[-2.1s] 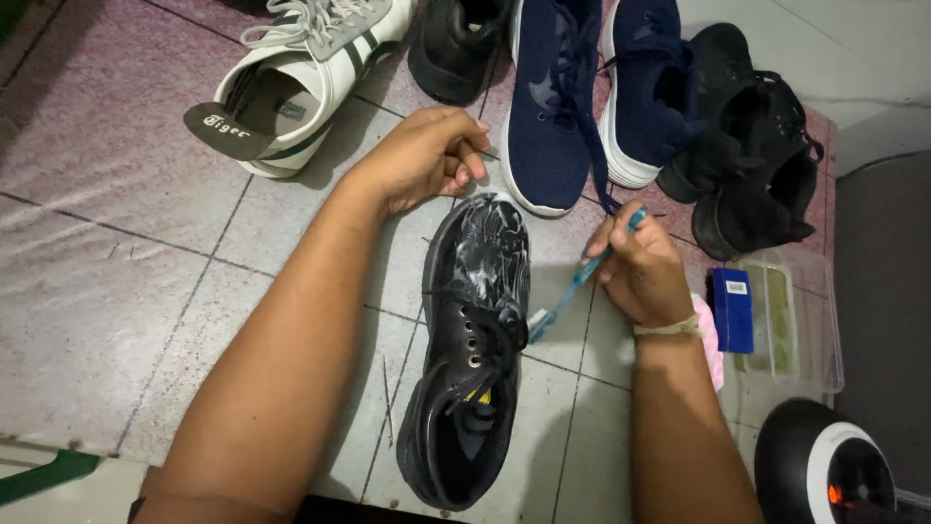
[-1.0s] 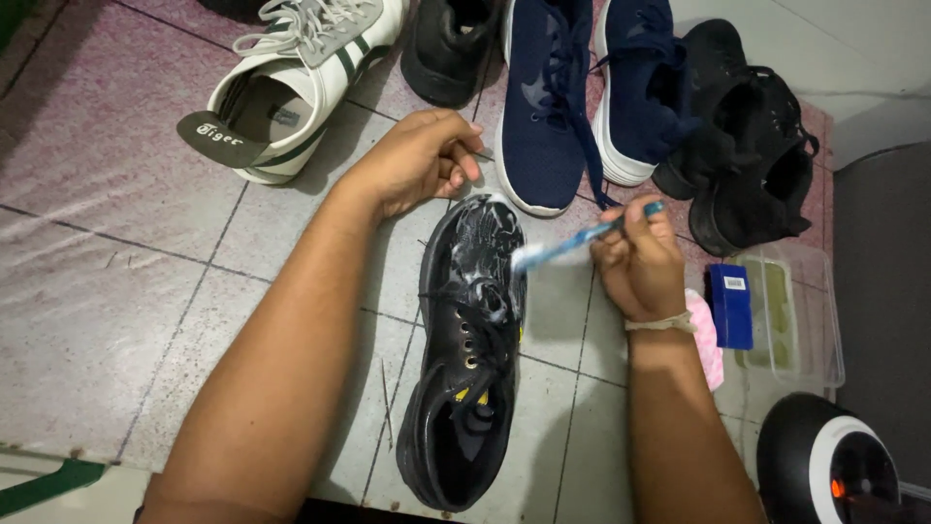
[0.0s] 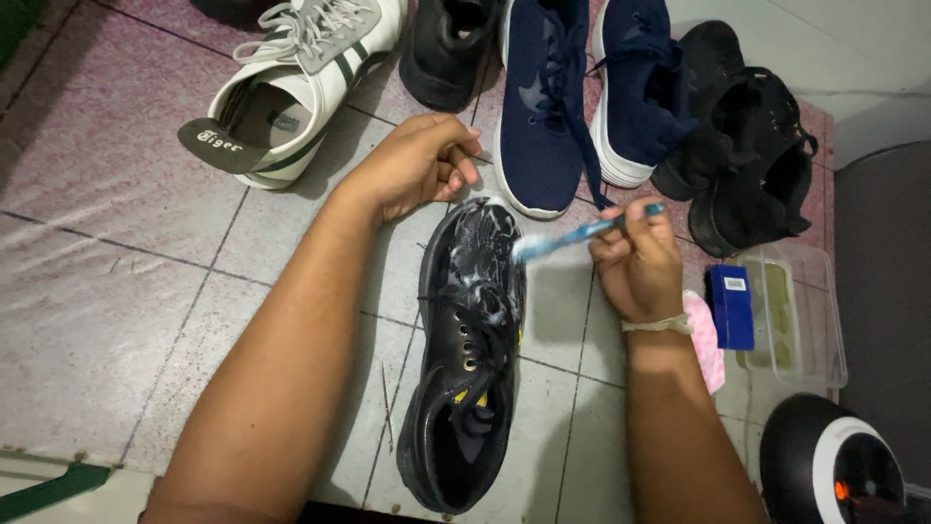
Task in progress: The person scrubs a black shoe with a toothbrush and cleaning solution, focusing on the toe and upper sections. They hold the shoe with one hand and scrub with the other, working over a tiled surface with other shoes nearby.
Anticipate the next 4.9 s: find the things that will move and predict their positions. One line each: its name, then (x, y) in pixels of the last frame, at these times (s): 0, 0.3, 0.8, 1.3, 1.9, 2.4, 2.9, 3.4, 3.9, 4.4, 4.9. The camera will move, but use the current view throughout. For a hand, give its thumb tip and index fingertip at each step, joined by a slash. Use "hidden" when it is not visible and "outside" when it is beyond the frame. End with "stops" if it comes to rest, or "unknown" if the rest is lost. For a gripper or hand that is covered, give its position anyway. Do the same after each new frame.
blue toothbrush: (586, 231) (588, 226) (585, 225) (583, 229) (574, 262) (574, 263) (574, 257) (571, 264) (567, 262) (564, 251) (570, 246)
right hand: (635, 204)/(635, 211) (637, 205)/(637, 209) (633, 205)/(636, 216) (630, 208)/(630, 216) (611, 226)/(615, 233) (608, 229)/(612, 232) (610, 217)/(614, 227) (603, 226)/(605, 231) (598, 224)/(603, 229) (603, 222)/(604, 224) (609, 218)/(610, 223)

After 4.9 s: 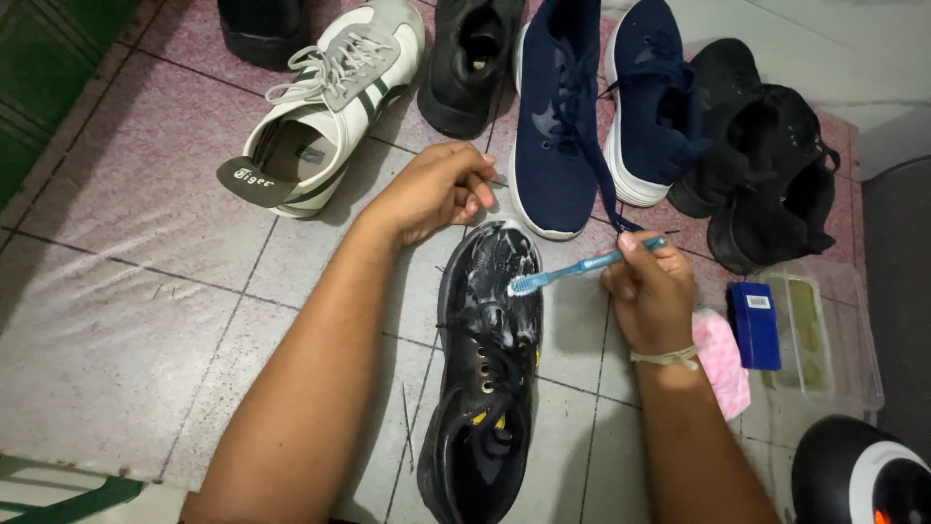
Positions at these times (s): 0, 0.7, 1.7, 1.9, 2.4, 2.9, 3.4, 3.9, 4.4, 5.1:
blue toothbrush: (586, 265) (587, 277) (593, 276) (593, 275) (598, 274) (599, 279) (598, 279) (595, 294) (593, 301) (592, 288)
right hand: (625, 238)/(626, 243) (622, 235)/(623, 245) (632, 233)/(629, 242) (631, 232)/(628, 241) (636, 233)/(633, 240) (634, 236)/(635, 244) (628, 235)/(632, 244) (621, 250)/(624, 255) (612, 258)/(614, 260) (625, 242)/(621, 249)

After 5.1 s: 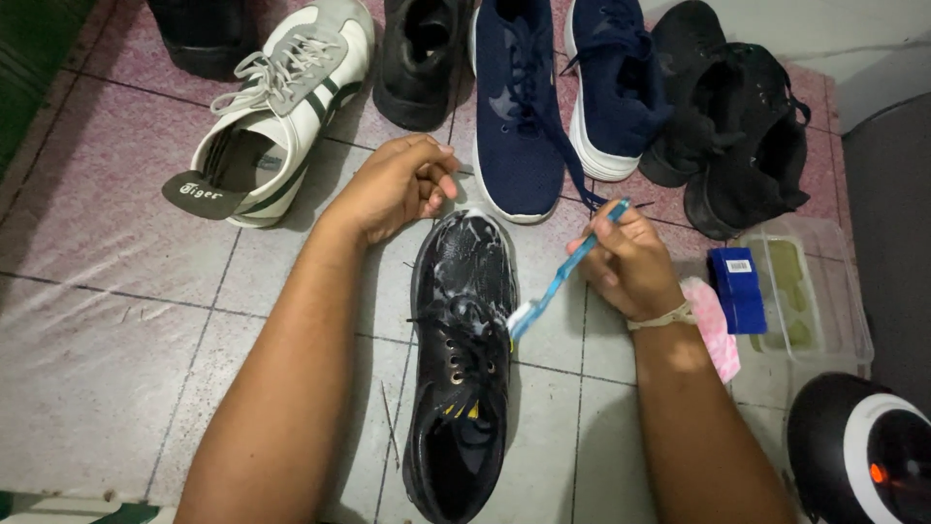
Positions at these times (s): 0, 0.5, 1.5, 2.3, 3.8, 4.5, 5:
blue toothbrush: (567, 269) (565, 279) (552, 307) (551, 303) (571, 243) (550, 243) (536, 254)
right hand: (595, 219)/(593, 227) (595, 235)/(591, 235) (580, 253)/(570, 254) (575, 255)/(569, 256) (610, 208)/(613, 215) (586, 226)/(596, 228) (571, 245)/(565, 245)

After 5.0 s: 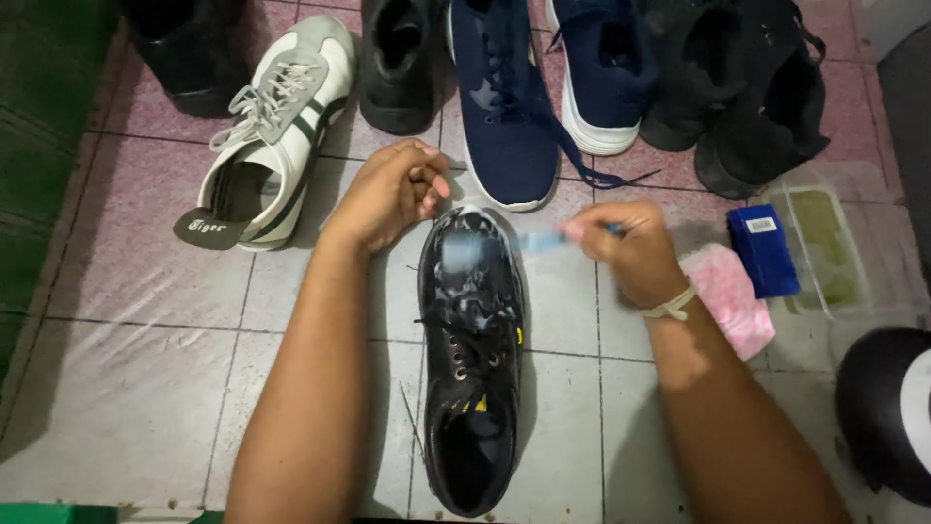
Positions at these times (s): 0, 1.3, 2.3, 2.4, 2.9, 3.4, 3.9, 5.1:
blue toothbrush: (535, 242) (535, 269) (532, 241) (534, 224) (533, 234) (530, 248) (529, 238) (532, 249)
right hand: (569, 228)/(564, 229) (562, 245)/(569, 257) (567, 229)/(568, 225) (570, 223)/(575, 224) (568, 227)/(581, 225) (560, 233)/(577, 233) (555, 223)/(566, 223) (554, 232)/(572, 231)

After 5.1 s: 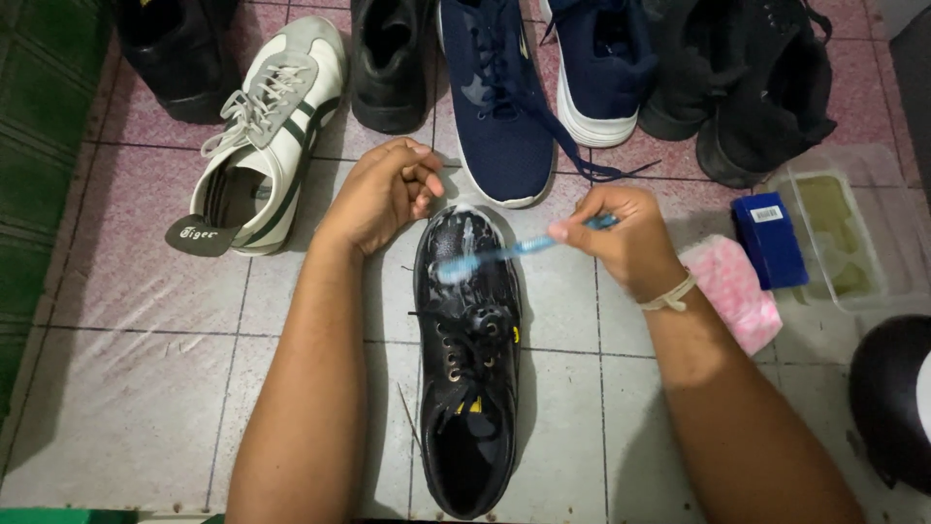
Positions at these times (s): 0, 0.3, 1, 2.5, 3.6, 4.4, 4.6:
blue toothbrush: (528, 246) (532, 225) (533, 231) (533, 259) (562, 238) (573, 261) (575, 263)
right hand: (549, 228)/(568, 226) (562, 215)/(580, 220) (559, 219)/(580, 220) (562, 240)/(579, 236) (586, 229)/(611, 230) (589, 247)/(617, 244) (592, 248)/(625, 247)

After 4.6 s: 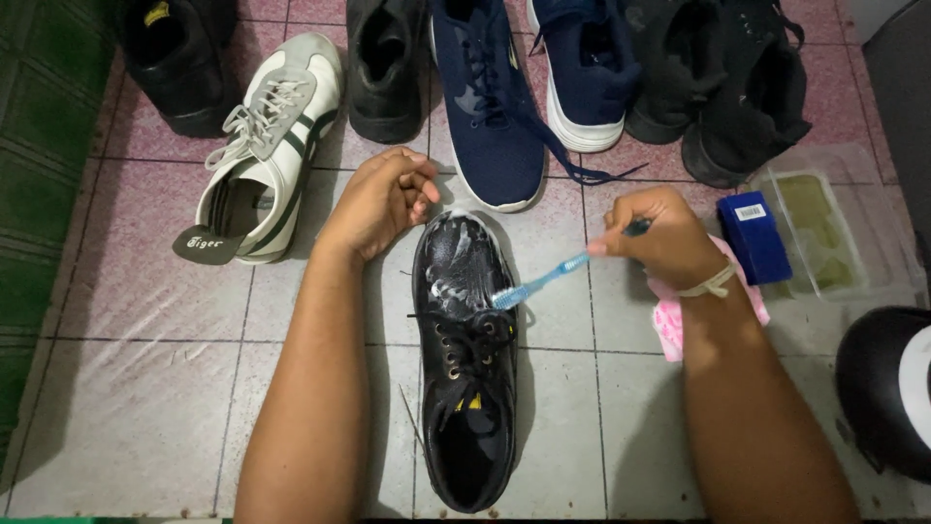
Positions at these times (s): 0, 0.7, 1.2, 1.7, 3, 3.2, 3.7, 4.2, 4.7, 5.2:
blue toothbrush: (569, 265) (572, 254) (578, 189) (581, 197) (571, 352) (547, 358) (578, 357) (598, 344) (594, 356) (605, 354)
soapy black lace-up shoe: (465, 360) (465, 360) (465, 360) (465, 360) (434, 347) (433, 341) (442, 331) stops
left hand: (424, 156)/(434, 170) (402, 151)/(417, 160) (397, 199)/(400, 202) (397, 335)/(399, 323) (397, 456)/(344, 375) (387, 441)/(350, 342) (400, 414)/(353, 322) (400, 424)/(346, 325) stops
right hand: (585, 250)/(616, 248) (584, 235)/(612, 234) (614, 188)/(622, 190) (614, 225)/(603, 220) (605, 399)/(600, 364) (588, 402)/(582, 378) (610, 397)/(602, 399) (626, 386)/(624, 373) (623, 397)/(617, 398) (625, 398)/(626, 377)

